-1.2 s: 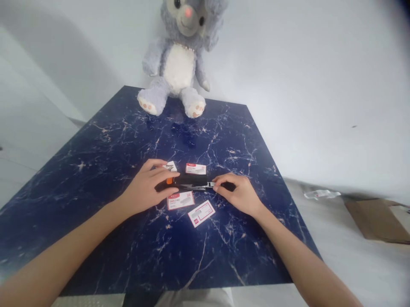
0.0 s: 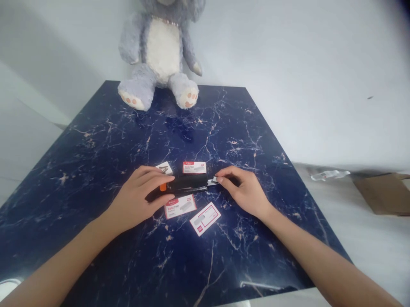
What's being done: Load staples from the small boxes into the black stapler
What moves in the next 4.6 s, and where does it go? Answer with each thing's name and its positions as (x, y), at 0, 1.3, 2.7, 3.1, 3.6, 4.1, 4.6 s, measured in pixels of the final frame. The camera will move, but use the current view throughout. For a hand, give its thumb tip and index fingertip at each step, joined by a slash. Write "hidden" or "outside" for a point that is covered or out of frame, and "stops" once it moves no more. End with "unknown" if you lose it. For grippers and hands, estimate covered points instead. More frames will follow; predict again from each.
right hand: (221, 177)/(218, 177) (219, 183)/(211, 181) (222, 185)/(216, 185) (228, 179)/(226, 181) (225, 183)/(229, 186) (220, 194)/(221, 199) (214, 203)/(210, 197)

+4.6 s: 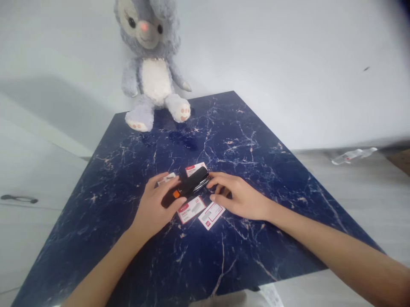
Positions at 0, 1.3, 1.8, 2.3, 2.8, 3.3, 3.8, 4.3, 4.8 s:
black stapler with orange button: (189, 185) (189, 173) (189, 173) (189, 173) (189, 173) (189, 173) (189, 173) (190, 174) (194, 178)
red and white staple box: (191, 210) (192, 210) (212, 208) (195, 194) (193, 193) (194, 196) (194, 194) (193, 194) (190, 195)
red and white staple box: (195, 168) (195, 168) (191, 170) (216, 172) (191, 183) (195, 187) (195, 185) (194, 185) (188, 183)
white staple box with red outline: (211, 214) (207, 203) (209, 198) (194, 185) (192, 189) (195, 193) (194, 191) (193, 191) (189, 191)
left hand: (179, 196)/(177, 179) (185, 216)/(191, 212) (200, 212)/(202, 209) (181, 195)/(183, 197) (180, 194)/(172, 202) (183, 197)/(176, 199) (183, 195)/(177, 198) (185, 196)/(179, 191) (179, 196)/(174, 184)
right hand: (214, 198)/(210, 193) (210, 212)/(204, 201) (211, 174)/(195, 170) (218, 177)/(215, 172) (199, 191)/(197, 185) (207, 188)/(214, 189) (207, 186)/(208, 185) (211, 191)/(208, 184) (215, 169)/(206, 163)

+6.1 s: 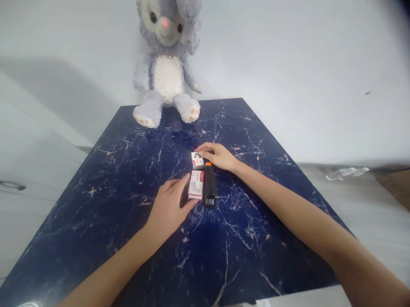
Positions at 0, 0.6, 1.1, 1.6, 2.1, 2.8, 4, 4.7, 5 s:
black stapler with orange button: (209, 183) (209, 183) (212, 183) (254, 160) (289, 139) (275, 141) (108, 164) stops
red and white staple box: (195, 195) (198, 200) (198, 199) (236, 173) (265, 153) (261, 154) hidden hidden hidden
red and white staple box: (197, 182) (198, 186) (199, 186) (236, 162) (266, 142) (262, 143) (100, 172) stops
white staple box with red outline: (195, 192) (198, 197) (199, 195) (238, 169) (269, 149) (262, 149) hidden hidden hidden
small white box with black picture: (197, 159) (198, 167) (199, 167) (231, 148) (262, 130) (253, 134) (103, 160) (97, 162) (97, 163)
left hand: (195, 197)/(192, 175) (197, 200)/(193, 176) (196, 202)/(194, 170) (238, 175)/(234, 151) (270, 160)/(261, 134) (130, 180)/(132, 172) (118, 182)/(98, 155) (114, 181)/(97, 163) (115, 180)/(100, 164)
right hand: (201, 154)/(197, 153) (201, 160)/(198, 160) (217, 166)/(213, 157) (250, 162)/(249, 147) (276, 146)/(294, 127) (274, 143)/(275, 136) (104, 174)/(113, 159) (110, 172)/(111, 159) (117, 171)/(113, 157)

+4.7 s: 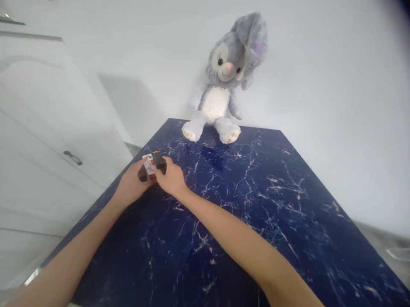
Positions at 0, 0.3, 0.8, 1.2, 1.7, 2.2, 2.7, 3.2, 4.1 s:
black stapler with orange button: (160, 162) (161, 162) (161, 161) (160, 162) (166, 159) (171, 162) (171, 161) (168, 162) (168, 159)
red and white staple box: (151, 167) (152, 167) (152, 167) (151, 167) (149, 167) (150, 170) (151, 172) (151, 174) (164, 174)
white staple box with red outline: hidden hidden (155, 174) (154, 174) (151, 174) hidden hidden hidden (146, 167)
left hand: (157, 178)/(149, 159) (159, 178)/(151, 161) (151, 170)/(143, 157) (152, 175)/(148, 165) (151, 171)/(152, 161) (165, 169)/(160, 152) (157, 164)/(161, 154) (149, 170)/(151, 156) (170, 176)/(169, 165)
right hand: (158, 170)/(160, 159) (163, 170)/(163, 157) (170, 172)/(165, 156) (166, 173)/(164, 166) (174, 166)/(173, 163) (179, 168)/(177, 161) (192, 168)/(190, 160) (192, 172)/(185, 169) (187, 179)/(179, 175)

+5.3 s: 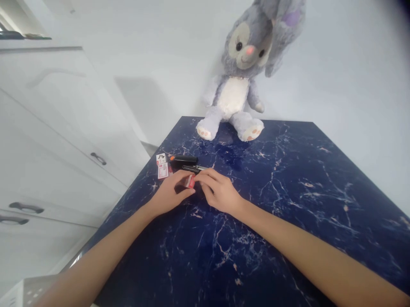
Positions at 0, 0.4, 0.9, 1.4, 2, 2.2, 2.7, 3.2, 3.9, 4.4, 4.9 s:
red and white staple box: (188, 181) (184, 180) (188, 168) (178, 173) (183, 186) (189, 192) (185, 189) (185, 187) (178, 180) stops
left hand: (194, 190)/(195, 175) (190, 185)/(190, 173) (185, 176)/(179, 162) (176, 168)/(179, 160) (187, 176)/(192, 174) (193, 179)/(195, 184) (191, 179)/(192, 183) (188, 176)/(191, 180) (178, 173)/(181, 172) (167, 163)/(169, 155) (166, 164)/(170, 157)
right hand: (206, 183)/(193, 181) (204, 186)/(190, 182) (204, 182)/(194, 171) (200, 196)/(188, 191) (199, 191)/(192, 189) (198, 191)/(192, 189) (198, 187)/(196, 186) (199, 181)/(198, 174) (191, 184)/(189, 171) (203, 184)/(205, 173) (206, 183)/(205, 180)

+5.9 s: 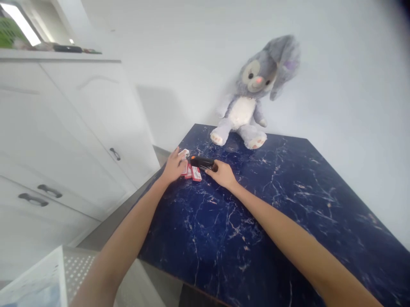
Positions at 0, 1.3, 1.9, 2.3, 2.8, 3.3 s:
black stapler with orange button: (204, 164) (257, 189) stops
red and white staple box: (188, 176) (188, 176) (188, 176) (188, 176) (188, 176) (217, 191)
red and white staple box: (197, 174) (197, 174) (240, 213) (241, 215) (243, 218) (240, 216)
white staple box with red outline: (188, 171) (236, 191) (228, 191) (249, 209) (256, 206) (252, 207)
small white box with black picture: (184, 153) (233, 174) stops
left hand: (185, 159)/(186, 153) (235, 193)/(239, 188) (225, 199)/(233, 182) (239, 212)/(255, 200) (242, 204)/(246, 201) (226, 194)/(229, 183)
right hand: (208, 171)/(212, 170) (280, 198)/(285, 196) (255, 216)/(249, 208) (258, 219)/(255, 198) (260, 216)/(257, 198) (257, 214)/(254, 202)

